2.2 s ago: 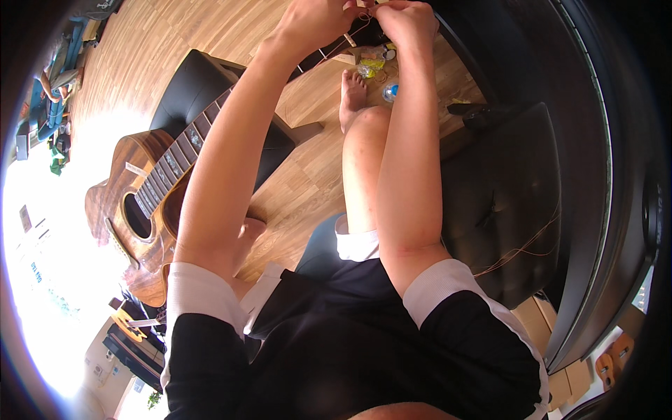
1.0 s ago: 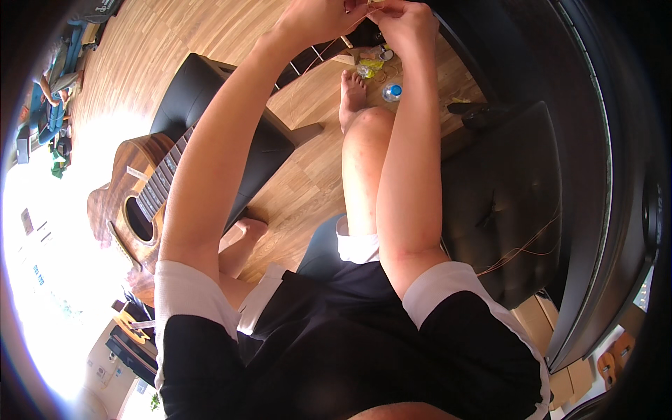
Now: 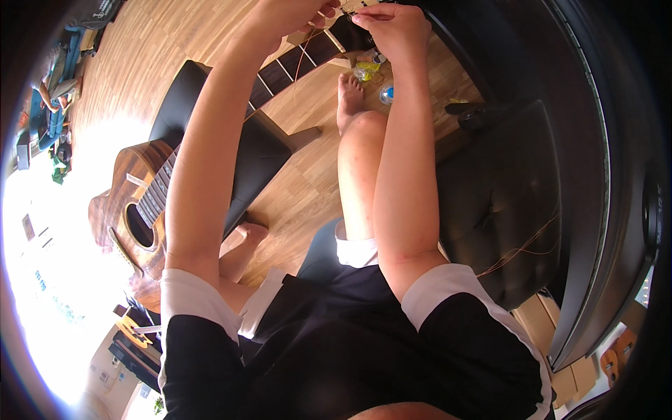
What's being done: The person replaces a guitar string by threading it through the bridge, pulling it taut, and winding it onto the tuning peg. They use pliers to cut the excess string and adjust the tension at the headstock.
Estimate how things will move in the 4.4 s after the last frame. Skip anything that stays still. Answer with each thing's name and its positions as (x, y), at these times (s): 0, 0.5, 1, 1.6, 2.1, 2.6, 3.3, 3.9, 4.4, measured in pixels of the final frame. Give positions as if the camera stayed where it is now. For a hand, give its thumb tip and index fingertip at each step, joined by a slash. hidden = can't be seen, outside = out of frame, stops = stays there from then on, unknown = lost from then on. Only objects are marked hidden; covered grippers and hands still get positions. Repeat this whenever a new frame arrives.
bronze guitar string: (308, 40) (312, 41) (347, 18) (352, 12) (297, 70) (326, 41) (322, 47) (344, 39) (358, 38)
left hand: outside/(331, 7) (340, 5)/(329, 14) (348, 10)/(345, 3) (352, 12)/(354, 5) (355, 6)/(355, 4) (356, 6)/(350, 8) (354, 12)/(342, 12) (352, 12)/(344, 12) (353, 5)/(350, 5)
right hand: (358, 14)/(366, 12) (359, 14)/(366, 13) (361, 13)/(367, 14) (364, 10)/(372, 14) (360, 8)/(369, 14) (360, 9)/(370, 12) (353, 5)/(370, 22) (362, 8)/(377, 13) (380, 12)/(433, 25)

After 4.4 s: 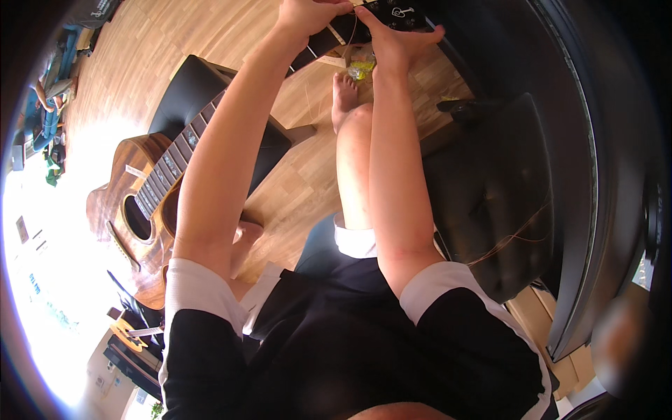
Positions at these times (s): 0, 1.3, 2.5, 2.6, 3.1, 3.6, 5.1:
brown acoustic guitar: (172, 165) (161, 173) (170, 171) stops
bronze guitar string: (351, 36) (347, 33) (344, 29) (345, 24) (343, 12) stops
left hand: (347, 5)/(343, 5) (339, 1)/(344, 1) (334, 10)/(330, 3) (337, 17)/(330, 8) (345, 16)/(335, 7) (340, 8)/outside (340, 8)/(347, 1)
right hand: (372, 11)/(421, 23) (347, 9)/(366, 14) (353, 11)/(339, 10) (353, 14)/(338, 14) (349, 16)/(330, 16) (350, 13)/(334, 12) (349, 11)/(333, 6)

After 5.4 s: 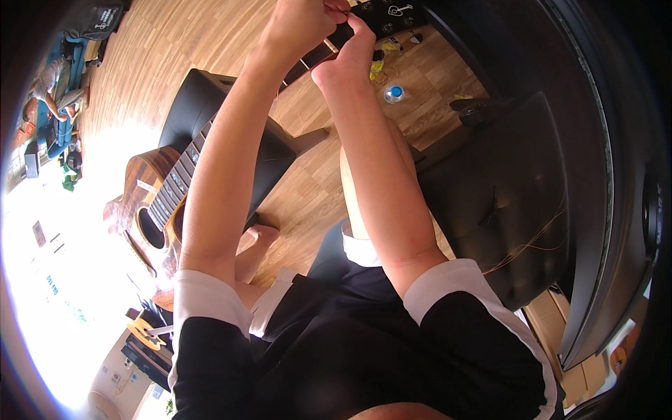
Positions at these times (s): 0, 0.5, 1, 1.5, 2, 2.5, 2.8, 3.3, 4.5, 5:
bronze guitar string: (342, 14) (287, 60) (307, 45) (308, 47) (338, 39) (352, 39) (355, 39) (367, 44) (381, 43) (375, 44)
left hand: (335, 11)/(343, 5) (339, 14)/(342, 7) (338, 15)/(341, 7) (341, 15)/(342, 11) (332, 9)/(335, 7) (353, 3)/(344, 20) (348, 5)/(354, 10) (348, 5)/(351, 11) (360, 4)/(348, 22) (353, 6)/(350, 18)
right hand: (351, 12)/(336, 9) (351, 13)/(339, 20) (357, 14)/(342, 29) (352, 8)/(338, 16) (346, 8)/(335, 13) (355, 7)/(338, 11) outside (364, 4)/(340, 7) (374, 3)/(349, 9) (371, 4)/(350, 8)

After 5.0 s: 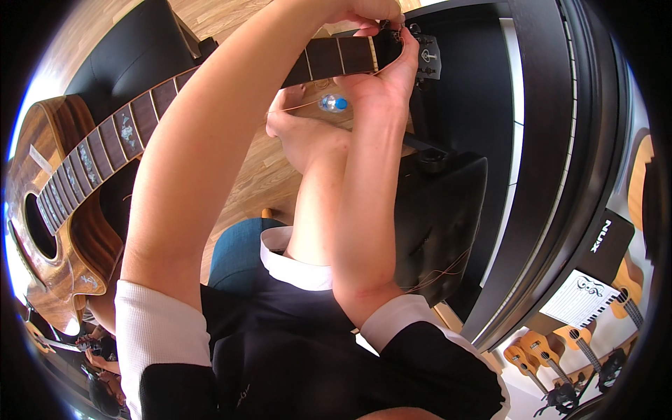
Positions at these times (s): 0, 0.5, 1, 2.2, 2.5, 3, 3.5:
bronze guitar string: (384, 67) (383, 64) (379, 60) (367, 52) (365, 52) (365, 51) (362, 58)
left hand: (392, 22)/(377, 30) (377, 15)/(378, 18) (392, 15)/(364, 26) (396, 14)/(376, 27) (388, 10)/(375, 11) (379, 17)/(372, 13) (391, 16)/(375, 24)
right hand: (409, 32)/(388, 22) (403, 27)/(380, 19) (399, 27)/(386, 20) (389, 25)/(378, 21) (391, 25)/(371, 20) (392, 27)/(378, 22) (394, 24)/(378, 17)

